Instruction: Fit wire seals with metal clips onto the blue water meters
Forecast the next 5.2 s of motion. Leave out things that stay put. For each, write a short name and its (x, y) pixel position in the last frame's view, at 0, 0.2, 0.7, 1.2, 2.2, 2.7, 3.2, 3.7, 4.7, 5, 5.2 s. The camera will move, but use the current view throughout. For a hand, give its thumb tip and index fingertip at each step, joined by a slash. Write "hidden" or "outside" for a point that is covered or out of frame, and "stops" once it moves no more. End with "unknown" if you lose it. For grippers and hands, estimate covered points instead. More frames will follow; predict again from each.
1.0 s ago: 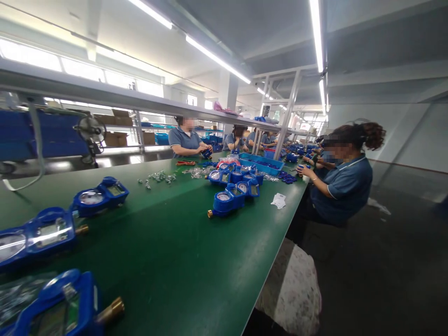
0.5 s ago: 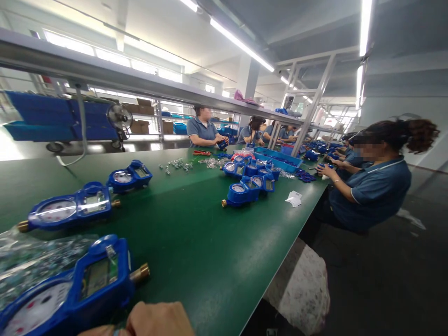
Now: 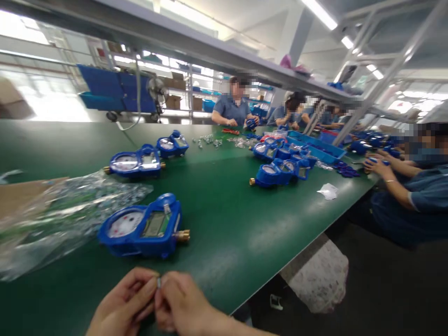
blue water meter: (142, 229) (142, 229) (142, 229) (142, 229) (141, 231) (144, 243) (131, 236) stops
green wire seal with clip: (159, 282) (148, 287) (149, 275) (149, 279) (140, 274) hidden hidden hidden hidden hidden hidden
green wire seal with clip: hidden hidden hidden hidden hidden hidden outside outside (39, 288) (64, 273) (70, 269)
right hand: (155, 285)/(158, 303) (155, 288)/(155, 309) (151, 284)/(156, 296) (152, 286)/(153, 297) (175, 198)/(162, 204) (139, 262)/(164, 222) (114, 263)/(140, 220) (61, 298)/(73, 246) (144, 274)/(146, 277) (135, 276)/(141, 277) (135, 277)/(141, 278)

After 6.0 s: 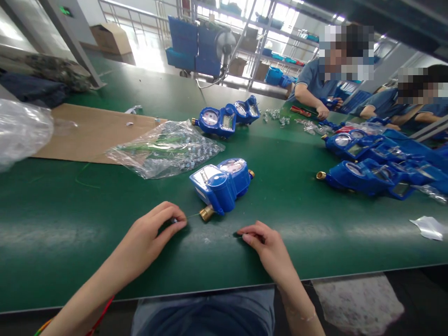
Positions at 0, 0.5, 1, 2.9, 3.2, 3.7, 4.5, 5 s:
green wire seal with clip: (186, 221) (200, 247) (204, 247) (220, 231) (224, 235) (219, 233) (217, 225) (216, 222)
left hand: (184, 223)/(184, 224) (198, 251)/(195, 253) (199, 251)/(203, 248) (225, 233)/(218, 237) (227, 233)/(221, 237) (219, 227)/(211, 239) (218, 219)/(211, 232) (218, 214)/(212, 222)
right hand: (242, 235)/(238, 235) (212, 241)/(216, 242) (212, 245)/(217, 246) (227, 233)/(223, 254) (229, 230)/(225, 250) (221, 234)/(221, 249) (218, 227)/(218, 241) (215, 227)/(213, 237)

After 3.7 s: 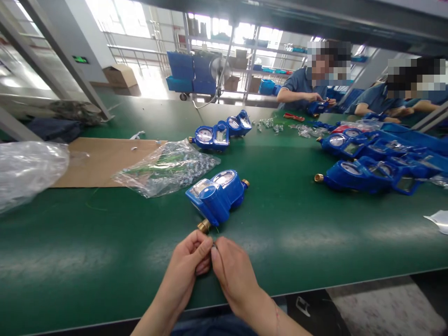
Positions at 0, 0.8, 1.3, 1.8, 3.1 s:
green wire seal with clip: (214, 245) (212, 236) (211, 234) (208, 230) (203, 226)
left hand: (212, 238)/(206, 251) (211, 230)/(206, 244) (211, 225)/(206, 234) (209, 224)/(205, 233) (215, 198)/(184, 176)
right hand: (215, 245)/(217, 260) (212, 238)/(213, 253) (210, 239)/(209, 249) (209, 232)/(207, 252) (248, 167)/(246, 173)

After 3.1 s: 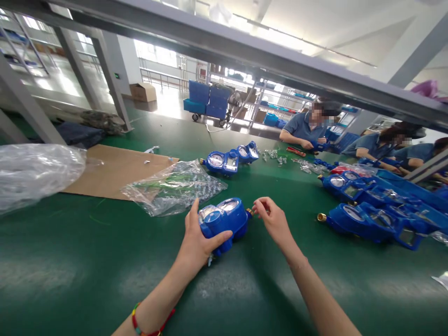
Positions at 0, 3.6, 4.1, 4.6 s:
blue water meter: (222, 162) (222, 162) (222, 162) (266, 201)
blue water meter: (247, 153) hidden (250, 165) (253, 162)

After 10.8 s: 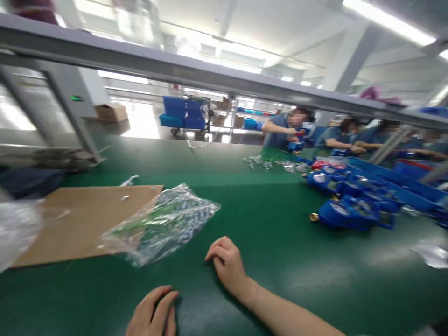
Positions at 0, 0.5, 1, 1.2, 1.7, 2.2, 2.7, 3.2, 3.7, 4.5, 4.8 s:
blue water meter: (342, 215) (342, 215) (343, 216) (325, 218) (251, 230) (247, 230) stops
blue water meter: (374, 212) (374, 212) (374, 212) (374, 212) (376, 211) (338, 213) (288, 210) (287, 210) (291, 212) stops
green wire seal with clip: hidden hidden hidden hidden hidden hidden hidden (167, 181) (199, 243) (248, 262) (259, 245)
right hand: (220, 256)/(210, 262) (300, 241)/(292, 235) (380, 220)/(357, 215) (355, 221)/(331, 218) (366, 216)/(362, 198) (334, 214)/(326, 200) (289, 213)/(276, 194) (284, 211)/(276, 196) (234, 287)/(220, 273) (268, 266)/(267, 277) (276, 255)/(274, 258)

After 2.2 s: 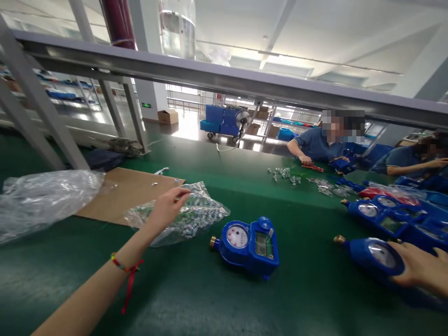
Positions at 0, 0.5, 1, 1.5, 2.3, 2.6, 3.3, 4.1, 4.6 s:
blue water meter: (389, 265) (307, 239) (303, 237) (308, 242) stops
green wire seal with clip: hidden hidden (183, 176) (190, 242) (236, 283) (252, 266) (264, 272) (243, 296) (253, 329)
left hand: (191, 197)/(193, 193) (186, 194)/(183, 194) (186, 178)/(181, 178) (196, 231)/(193, 225) (236, 284)/(232, 285) (250, 269)/(249, 267) (260, 278)/(259, 275) (245, 300)/(244, 291) (252, 334)/(251, 325)
right hand: (379, 265)/(369, 241) (305, 243)/(293, 215) (295, 236)/(289, 216) (207, 303)/(198, 281) (261, 298)/(258, 311) (275, 288)/(273, 291) (272, 294)/(277, 294) outside/(267, 332) (274, 322)/(274, 322)

